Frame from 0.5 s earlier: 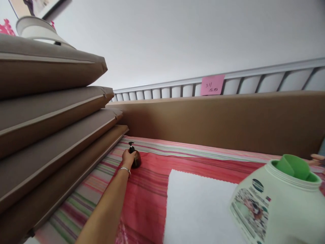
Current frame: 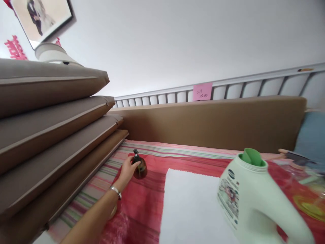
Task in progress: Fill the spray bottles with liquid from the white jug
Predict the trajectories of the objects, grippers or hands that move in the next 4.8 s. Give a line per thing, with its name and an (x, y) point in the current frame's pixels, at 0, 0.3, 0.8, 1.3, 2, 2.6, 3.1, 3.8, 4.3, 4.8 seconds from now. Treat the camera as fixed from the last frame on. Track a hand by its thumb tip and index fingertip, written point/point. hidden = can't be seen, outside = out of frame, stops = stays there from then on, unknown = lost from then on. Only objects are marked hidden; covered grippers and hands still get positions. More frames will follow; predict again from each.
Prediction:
dark green bottle: (140, 167) (156, 212) outside hidden outside outside outside stops
black pump head with white tube: (136, 156) (147, 186) outside hidden (112, 240) outside outside outside stops
white jug with green spout: (256, 203) (256, 203) (256, 203) (256, 203) (256, 203) (256, 203) (256, 203) outside outside outside
left hand: (140, 161)/(138, 158) (153, 200)/(151, 190) outside unknown

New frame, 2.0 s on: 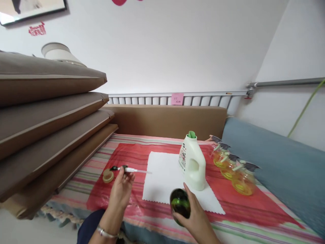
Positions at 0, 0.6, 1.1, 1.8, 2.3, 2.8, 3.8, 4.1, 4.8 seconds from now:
dark green bottle: (180, 205) (160, 182) stops
black pump head with white tube: (124, 169) (105, 193) (107, 195) (109, 199) stops
white jug with green spout: (192, 162) (192, 162) (192, 162) (223, 180) (211, 188) (212, 180) (211, 171) stops
left hand: (125, 169)/(127, 170) (105, 193)/(107, 187) unknown
right hand: (179, 209)/(184, 185) (158, 184)/(164, 168) (202, 159)/(206, 158) (215, 161)/(222, 168) (200, 178)/(201, 174) (193, 171)/(195, 166) (185, 166)/(190, 161) (186, 166)/(191, 162) (186, 164)/(193, 160)

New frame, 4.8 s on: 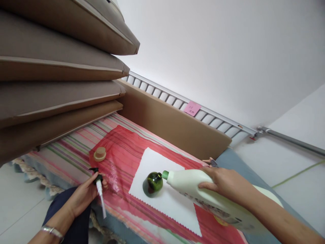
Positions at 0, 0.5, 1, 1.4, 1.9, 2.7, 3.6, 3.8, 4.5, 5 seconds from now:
right hand: (200, 183)/(208, 182) (200, 182)/(208, 182) (200, 182)/(207, 181) (200, 181)/(209, 181) (201, 182)/(209, 181) (201, 182)/(209, 180) (200, 181)/(206, 179) (201, 181)/(204, 177) stops

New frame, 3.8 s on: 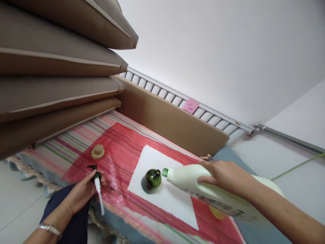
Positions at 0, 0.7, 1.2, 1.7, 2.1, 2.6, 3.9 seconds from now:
white jug with green spout: (219, 190) (219, 189) (217, 188) (215, 186) (213, 184) (211, 181) (209, 174)
right hand: (199, 177)/(203, 173) (198, 176)/(203, 172) (197, 175)/(201, 172) (195, 174)/(198, 170) (193, 173)/(196, 169) (190, 171)/(196, 168) (186, 168)/(191, 164)

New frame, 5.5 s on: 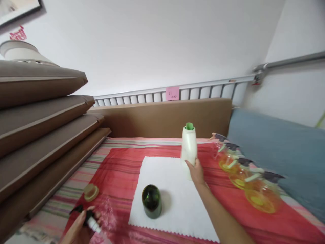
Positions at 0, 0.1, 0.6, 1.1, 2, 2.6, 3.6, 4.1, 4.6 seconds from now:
dark green bottle: (152, 201) (152, 201) (152, 201) (152, 201) (151, 201) (172, 210) (170, 212) (171, 210) (173, 210)
black pump head with white tube: hidden (95, 206) (136, 169) (148, 183) (143, 187) (159, 189) (156, 187) (155, 185) (158, 182)
right hand: (187, 158)/(188, 157) (187, 160)/(189, 159) (208, 186)/(207, 181) (198, 194)/(195, 189) (184, 213)/(178, 208) (193, 215)/(179, 192) (192, 212)/(179, 197) (192, 211)/(182, 196) (191, 208)/(180, 197)

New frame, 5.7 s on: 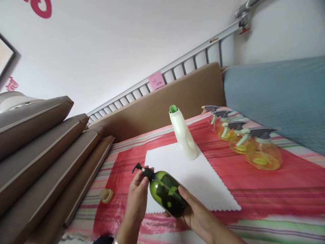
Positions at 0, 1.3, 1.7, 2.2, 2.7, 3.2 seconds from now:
left hand: (147, 176)/(146, 169) (145, 175)/(140, 162) (145, 177)/(142, 162) (146, 176)/(141, 162) (146, 175)/(139, 165) (148, 177)/(141, 161)

